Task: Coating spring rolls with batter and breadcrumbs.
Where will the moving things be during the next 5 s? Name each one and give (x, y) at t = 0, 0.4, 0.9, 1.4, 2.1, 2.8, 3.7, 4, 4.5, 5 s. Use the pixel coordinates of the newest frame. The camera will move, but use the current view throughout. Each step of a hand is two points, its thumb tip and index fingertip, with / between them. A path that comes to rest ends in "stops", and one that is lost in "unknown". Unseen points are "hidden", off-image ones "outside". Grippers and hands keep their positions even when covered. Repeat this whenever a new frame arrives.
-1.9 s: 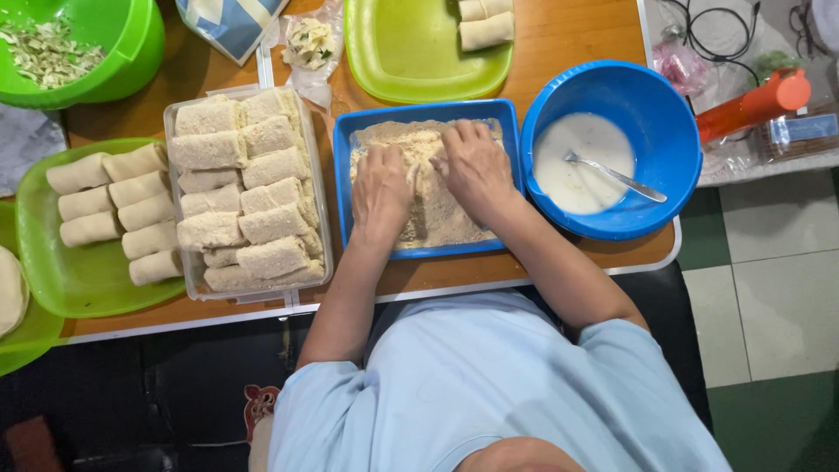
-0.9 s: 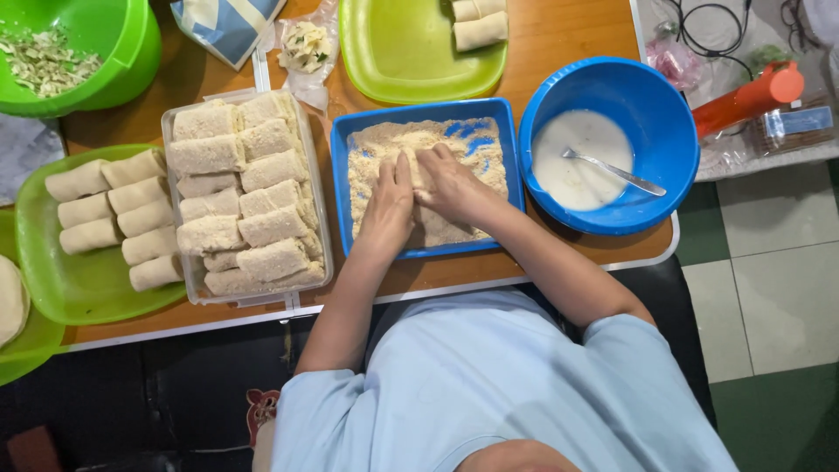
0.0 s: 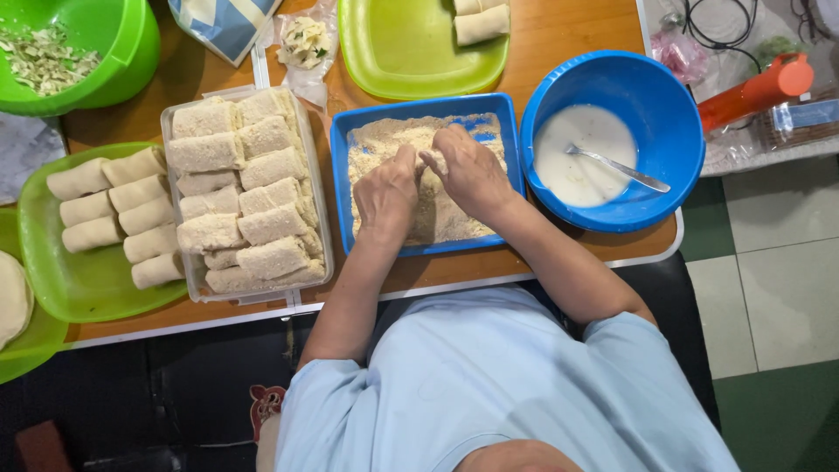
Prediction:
left hand: (408, 160)/(405, 166) (403, 162)/(407, 167) (418, 174)/(408, 139) (373, 177)/(380, 139) (391, 187)/(407, 150) (418, 195)/(415, 158) (400, 188)/(408, 154) (407, 190)/(410, 155) (414, 193)/(413, 155) (348, 163)/(405, 136)
right hand: (428, 156)/(441, 151) (452, 171)/(427, 147) (426, 184)/(427, 165) (402, 223)/(380, 168) (424, 187)/(423, 140) (424, 197)/(424, 190) (420, 203)/(422, 197) (427, 194)/(427, 191) (427, 195)/(437, 199) (380, 258)/(371, 189)

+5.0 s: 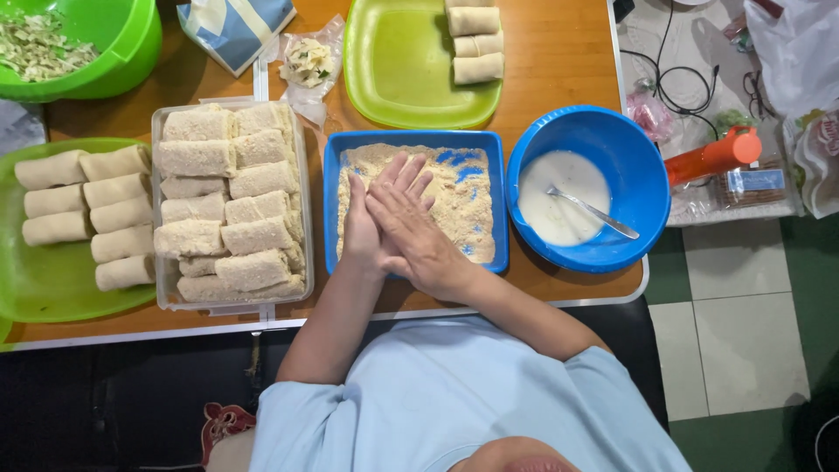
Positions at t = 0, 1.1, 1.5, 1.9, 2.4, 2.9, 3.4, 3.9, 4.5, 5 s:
left hand: (348, 173)/(404, 154) (361, 183)/(403, 175) (356, 178)/(420, 167) (371, 176)/(425, 165) (368, 180)/(412, 167) (377, 201)/(435, 191) (406, 204)/(417, 183) (382, 195)/(412, 172) (370, 189)/(412, 169) (415, 212)/(420, 202)
right hand: (373, 266)/(370, 199) (407, 228)/(415, 166) (410, 218)/(423, 164) (379, 259)/(369, 211) (401, 226)/(393, 190) (425, 207)/(428, 171) (415, 223)/(405, 200) (431, 214)/(440, 169) (403, 247)/(415, 190) (448, 207)/(433, 183)

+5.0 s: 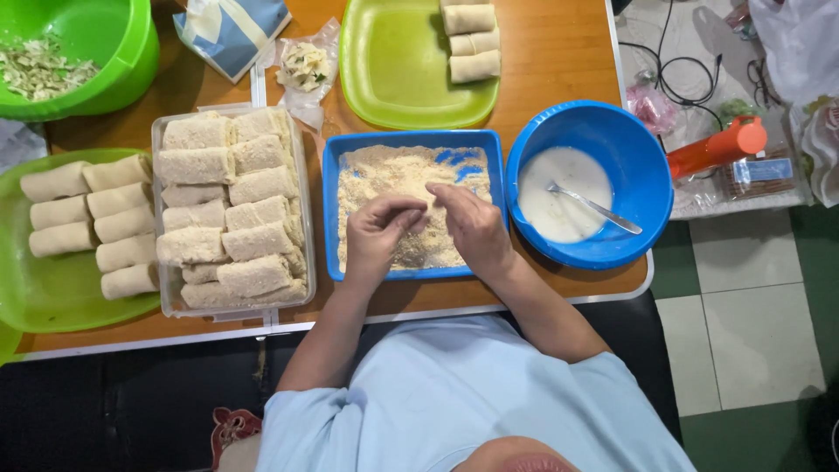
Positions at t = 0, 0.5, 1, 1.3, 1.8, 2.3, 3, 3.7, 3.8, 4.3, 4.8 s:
left hand: (417, 213)/(422, 203) (417, 209)/(386, 234) (418, 217)/(417, 206) (419, 218)/(411, 198) (414, 213)/(421, 182) (426, 224)/(424, 193) (426, 223)/(424, 209) (413, 222)/(416, 179) (403, 215)/(406, 176) (402, 216)/(409, 177) (388, 197)/(425, 174)
right hand: (450, 207)/(433, 184) (429, 221)/(454, 219) (437, 214)/(431, 204) (428, 223)/(449, 225) (438, 221)/(437, 197) (430, 232)/(428, 189) (442, 221)/(438, 207) (417, 246)/(425, 183) (418, 241)/(433, 175) (450, 220)/(435, 202) (416, 218)/(432, 164)

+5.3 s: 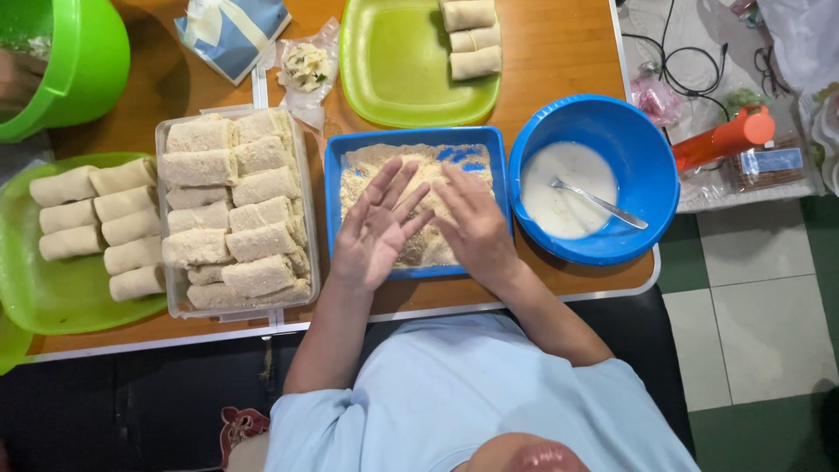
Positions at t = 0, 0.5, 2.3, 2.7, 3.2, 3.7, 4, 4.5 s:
metal fork: (599, 202) (599, 202) (606, 183) (615, 188) (609, 185) (610, 184) (606, 185) (575, 187)
uncoated spring roll: (476, 63) (476, 63) (476, 63) (495, 59) (483, 53) (492, 53) (473, 47) (522, 41)
right hand: (437, 218)/(438, 181) (459, 209)/(447, 195) (599, 212)/(600, 201) (598, 212)/(601, 201) (597, 211)/(600, 200) (592, 211)/(594, 199) (593, 206)/(595, 193) (583, 198)/(569, 191)

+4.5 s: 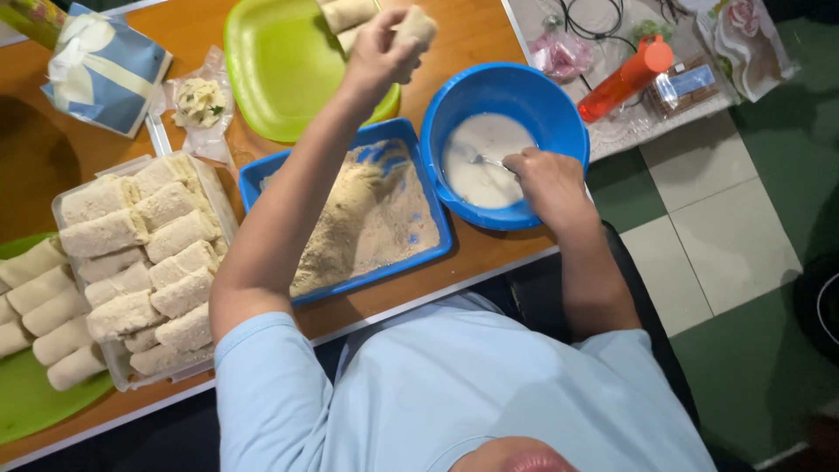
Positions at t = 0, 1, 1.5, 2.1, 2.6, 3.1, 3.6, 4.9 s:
metal fork: (507, 165) (504, 169) (524, 167) (516, 134) (491, 162) (549, 166) (503, 163) (500, 155)
uncoated spring roll: (413, 31) (469, 84) (466, 88) (471, 87) (473, 88) (476, 88) (476, 90) (477, 95)
left hand: (413, 37)/(415, 13) (476, 96)/(477, 59) (478, 101)/(482, 65) (480, 100)/(483, 66) (480, 101)/(484, 66) (482, 100)/(486, 67) (482, 102)/(485, 67) (481, 108)/(488, 75)
right hand: (521, 171)/(507, 167) (531, 168)/(513, 167) (547, 173)/(532, 173) (533, 152)/(526, 151) (516, 162)/(505, 160) (570, 168)/(570, 167) (531, 164)/(514, 163) (522, 159)/(515, 153)

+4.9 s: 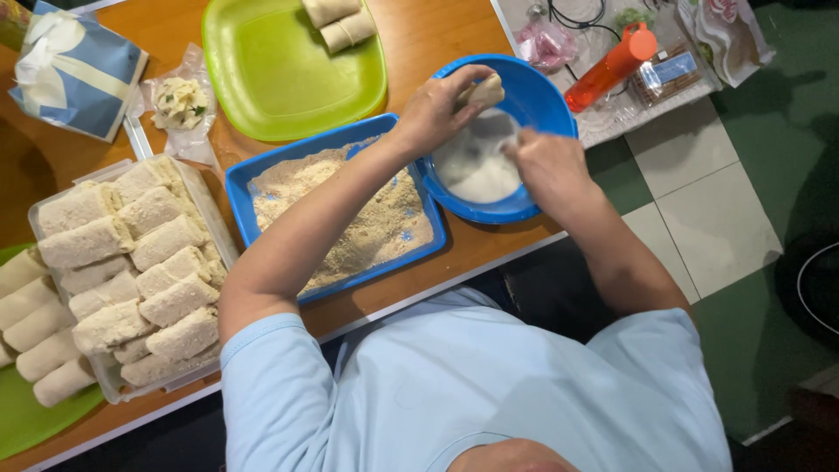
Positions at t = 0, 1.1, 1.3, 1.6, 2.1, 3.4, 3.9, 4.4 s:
metal fork: (502, 151) (555, 131) (546, 132) (538, 138) (516, 136) (509, 147) (492, 156) (491, 158)
uncoated spring roll: (482, 92) (475, 144) (471, 150) (470, 158) (458, 140) stops
left hand: (484, 104)/(490, 70) (479, 125)/(488, 115) (480, 123)/(491, 116) (476, 134)/(490, 124) (463, 193)/(476, 170) (459, 203)/(476, 179) stops
right hand: (524, 154)/(517, 148) (585, 143)/(574, 135) (580, 143)/(567, 139) (572, 149)/(557, 143) (552, 156)/(541, 146) (545, 167)/(533, 153) (529, 168)/(517, 157) (527, 172)/(514, 162)

